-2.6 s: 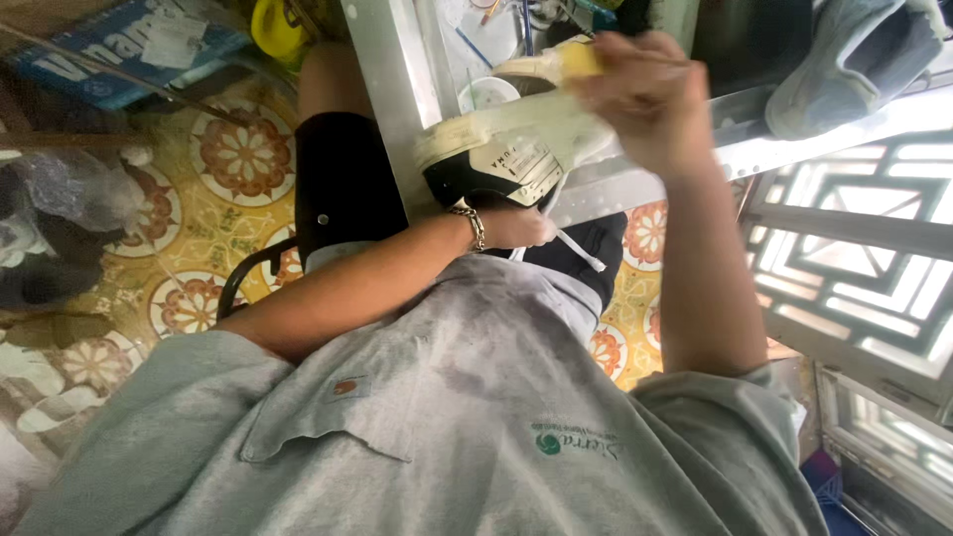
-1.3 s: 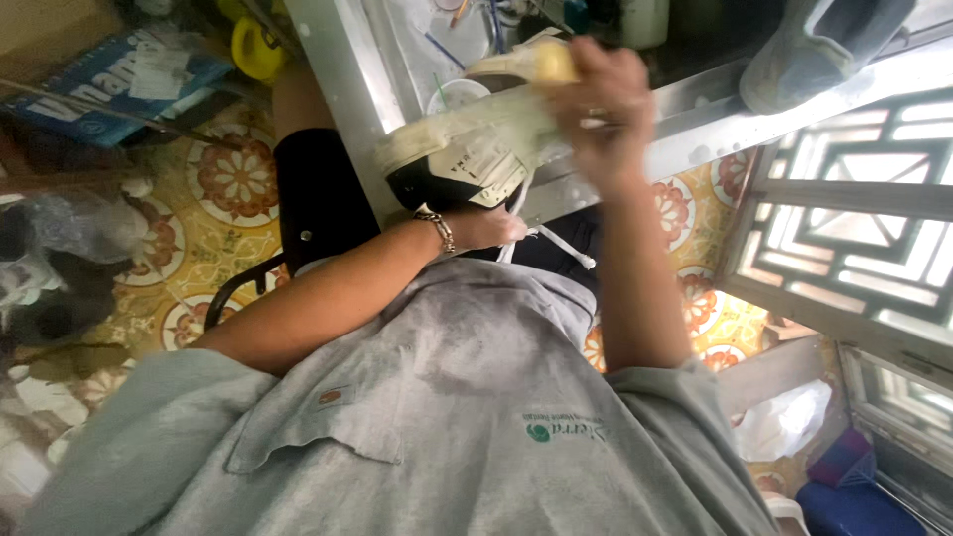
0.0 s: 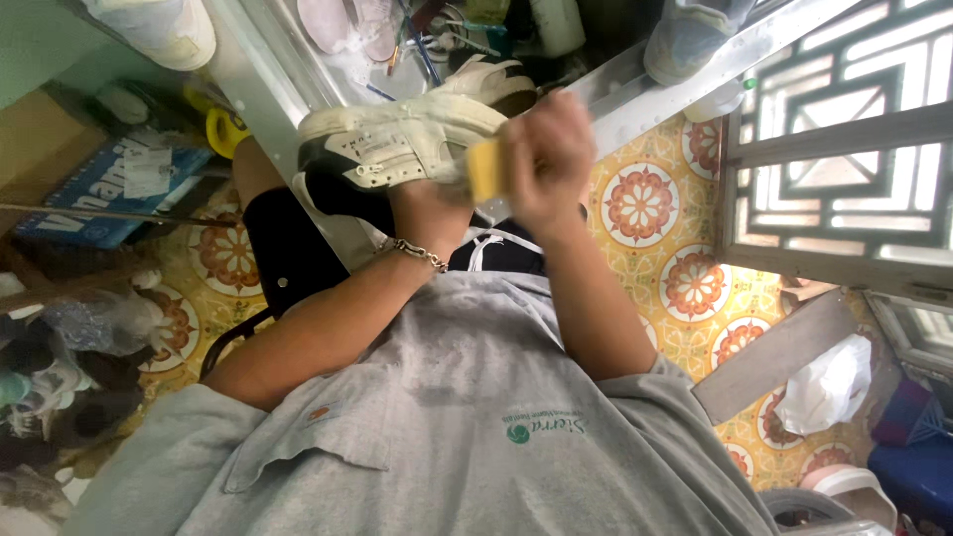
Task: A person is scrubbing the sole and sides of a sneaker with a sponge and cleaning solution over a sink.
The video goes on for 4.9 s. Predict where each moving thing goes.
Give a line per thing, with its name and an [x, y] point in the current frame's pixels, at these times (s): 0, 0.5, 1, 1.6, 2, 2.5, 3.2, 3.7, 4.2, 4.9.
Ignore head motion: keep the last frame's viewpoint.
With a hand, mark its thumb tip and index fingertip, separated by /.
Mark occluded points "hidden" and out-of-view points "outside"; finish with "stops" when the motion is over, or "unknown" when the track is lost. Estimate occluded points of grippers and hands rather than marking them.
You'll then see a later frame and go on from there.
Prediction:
cream and black sneaker: [405, 149] [405, 166] [419, 172] [433, 156] [436, 150] [431, 146] [423, 142] [388, 118] [380, 148] [319, 147]
yellow scrub brush: [484, 170] [503, 156] [520, 146] [515, 169] [528, 134] [520, 111] [473, 150] [435, 143] [431, 57] [426, 81]
left hand: [506, 178]/[473, 183] [502, 182]/[473, 185] [502, 181]/[477, 176] [509, 156]/[486, 153] [444, 177]/[443, 168] [466, 140]/[451, 138] [447, 140]/[436, 146] [397, 116]/[397, 106] [399, 143]/[422, 138] [313, 150]/[300, 110]
right hand: [513, 121]/[520, 156] [533, 112]/[527, 146] [557, 109]/[541, 135] [554, 122]/[523, 148] [566, 90]/[534, 116] [551, 69]/[523, 99] [507, 91]/[482, 109] [472, 98]/[446, 114] [437, 81]/[438, 48] [347, 135]/[358, 125]

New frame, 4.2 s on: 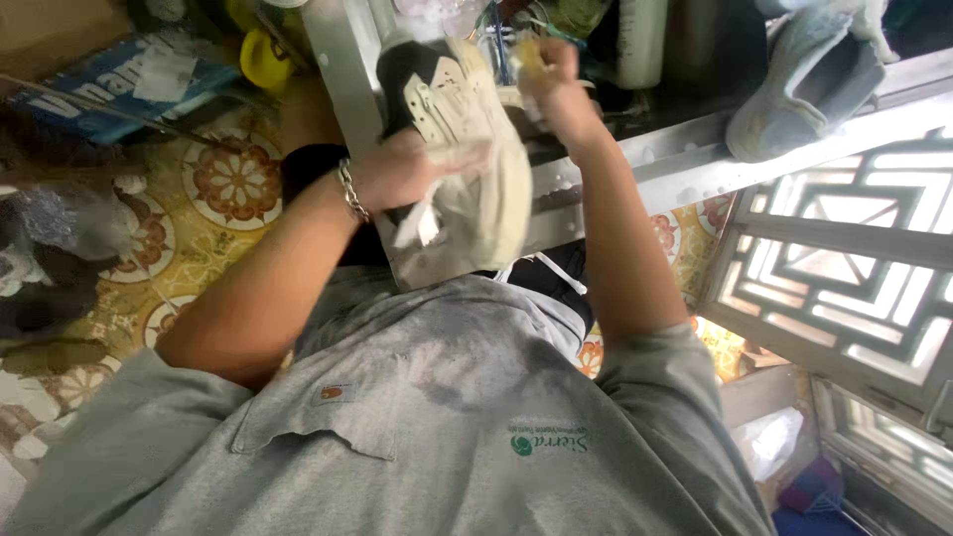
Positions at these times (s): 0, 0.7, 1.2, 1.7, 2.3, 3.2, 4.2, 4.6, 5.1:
cream and black sneaker: [465, 149] [401, 130] [452, 189] [460, 190] [456, 191] [448, 198] [433, 203] [446, 203] [441, 206]
yellow scrub brush: [529, 63] [527, 93] [525, 121] [531, 130] [527, 119] [524, 126] [470, 169] [515, 136] [478, 170]
left hand: [491, 153]/[505, 149] [396, 132]/[391, 85] [465, 107]/[436, 154] [471, 105]/[436, 147] [463, 102]/[432, 146] [395, 103]/[459, 108] [466, 195]/[481, 152] [467, 144]/[466, 153] [469, 146]/[467, 149]
right hand: [530, 90]/[535, 53] [422, 117]/[428, 105] [532, 136]/[528, 103] [522, 140]/[532, 128] [521, 137]/[524, 126] [523, 148]/[522, 130] [477, 195]/[476, 212] [542, 173]/[569, 182] [485, 188]/[493, 223]

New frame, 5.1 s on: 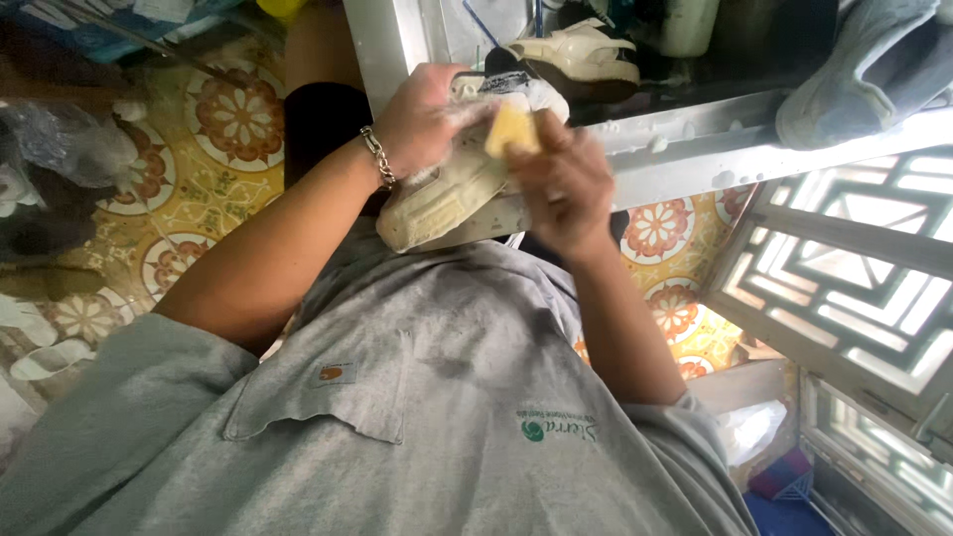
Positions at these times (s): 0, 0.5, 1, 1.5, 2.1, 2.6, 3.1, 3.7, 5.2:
cream and black sneaker: [465, 167] [495, 189] [541, 168] [534, 164] [539, 161] [563, 156] [567, 157] [587, 143] [529, 106]
yellow scrub brush: [511, 131] [677, 147] [663, 190] [619, 244] [665, 224] [617, 250] [605, 269] [626, 222] [574, 180]
left hand: [502, 103]/[499, 106] [495, 145]/[568, 86] [580, 220]/[642, 124] [637, 212]/[667, 134] [638, 226]/[671, 138] [646, 230]/[659, 145] [653, 235]/[654, 155] [615, 222]/[600, 118] [555, 208]/[583, 222]
right hand: [516, 152]/[521, 191] [665, 160]/[706, 133] [703, 161]/[686, 194] [666, 201]/[651, 225] [718, 188]/[696, 226] [667, 208]/[651, 235] [658, 225]/[637, 252] [686, 184]/[669, 226] [627, 133]/[619, 167]

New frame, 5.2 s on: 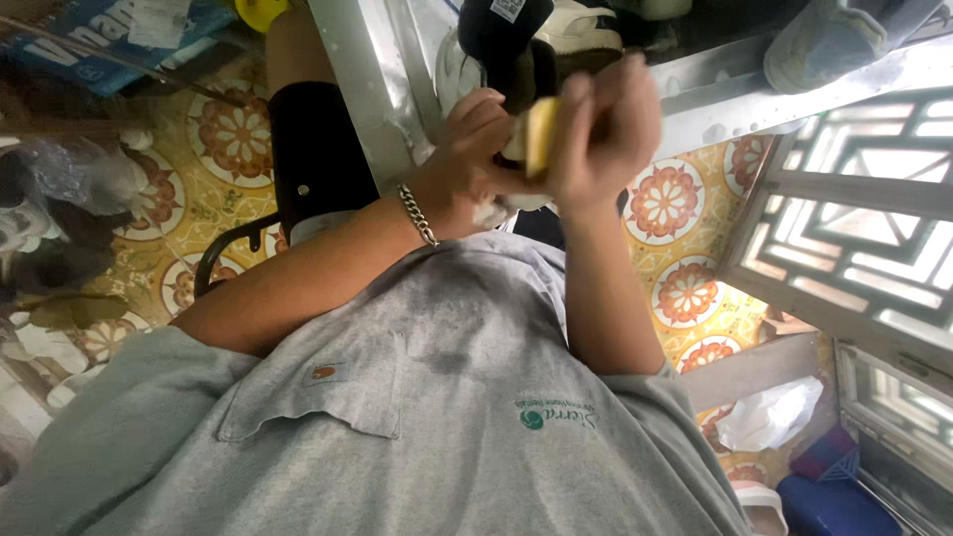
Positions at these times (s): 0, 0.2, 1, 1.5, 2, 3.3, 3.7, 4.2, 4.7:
cream and black sneaker: [494, 74] [500, 81] [497, 71] [492, 74] [485, 81] [483, 40] [498, 8] outside outside
yellow scrub brush: [539, 137] [582, 113] [509, 174] [522, 169] [589, 126] [552, 140] [560, 106] [591, 78] [678, 119]
gray shoe insole: hidden hidden hidden hidden hidden [562, 51] [581, 61] [610, 21] [637, 58]
left hand: [534, 179]/[561, 189] [547, 194]/[565, 188] [546, 180]/[538, 156] [533, 198]/[524, 177] [511, 205]/[517, 194] [438, 95]/[441, 57] [461, 34]/[485, 23] outside/[500, 4] outside
right hand: [584, 79]/[585, 120] [625, 64]/[626, 109] [537, 128]/[535, 149] [555, 109]/[562, 149] [624, 97]/[616, 130] [529, 158]/[547, 117] [514, 110]/[531, 67] [565, 86]/[590, 46] [621, 110]/[656, 96]

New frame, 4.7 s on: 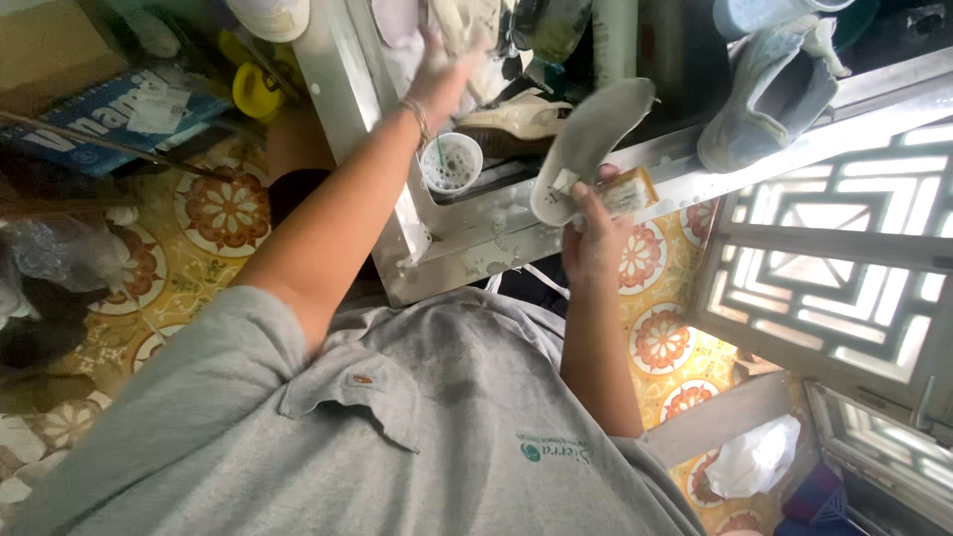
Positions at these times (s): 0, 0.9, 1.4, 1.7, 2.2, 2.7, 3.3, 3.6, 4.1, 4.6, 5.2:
cream and black sneaker: [468, 33] [456, 99] stops
yellow scrub brush: [625, 194] [589, 145] [570, 121] [559, 178] [559, 146] [535, 162] [555, 153] [558, 149] [500, 170] [507, 181] [550, 156]
gray shoe insole: [587, 146] [420, 105] [482, 185] [513, 193] [509, 194] [498, 192] [508, 191] [508, 192] [496, 193] [492, 198] [510, 186]
left hand: [482, 25]/[424, 9] [409, 121]/[397, 103] [469, 195]/[470, 143] [519, 206]/[528, 184] [472, 235]/[514, 217] [483, 243]/[502, 228] [481, 241]/[504, 226] [479, 242]/[501, 229] [455, 241]/[497, 223] [466, 242]/[490, 232] [488, 231]/[513, 218]
right hand: [577, 187]/[605, 175] [430, 153]/[427, 147] [571, 136]/[573, 88] [555, 199]/[558, 174] [552, 166]/[554, 153] [541, 186]/[535, 201] [563, 179]/[553, 192] [561, 174]/[553, 183] [516, 201]/[495, 193] [507, 205]/[497, 203] [540, 188]/[525, 188]

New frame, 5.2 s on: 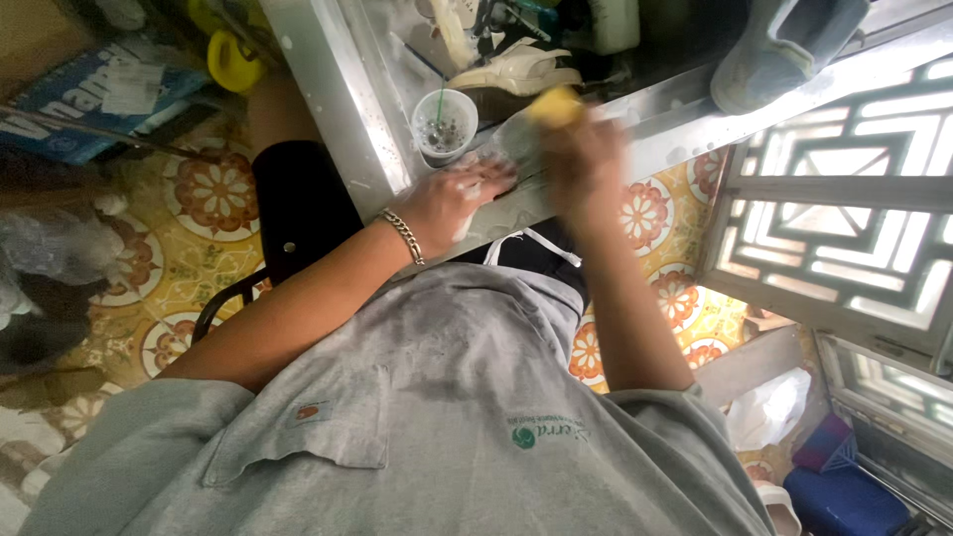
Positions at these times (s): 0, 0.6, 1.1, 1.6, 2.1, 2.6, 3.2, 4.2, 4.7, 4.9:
yellow scrub brush: [554, 110] [515, 126] [569, 107] [567, 120] [582, 124] [481, 182] [520, 154] [486, 171] [488, 175] [472, 183]
gray shoe insole: [512, 146] [527, 138] [516, 147] [515, 148] [521, 151] [527, 146] [500, 163] [502, 148] [503, 145] [506, 133]
left hand: [492, 197]/[518, 180] [460, 199]/[479, 206] [464, 195]/[494, 206] [464, 195]/[494, 203] [488, 180]/[495, 165] [490, 214]/[506, 176] [491, 200]/[489, 145] [494, 210]/[489, 168] [500, 216]/[489, 158] [493, 194]/[491, 152]
right hand: [544, 147]/[529, 148] [518, 152]/[509, 148] [565, 133]/[557, 134] [572, 144]/[557, 152] [574, 148]/[577, 132] [484, 208]/[477, 204] [521, 176]/[512, 175] [490, 200]/[489, 194] [497, 198]/[496, 196] [485, 210]/[475, 210]

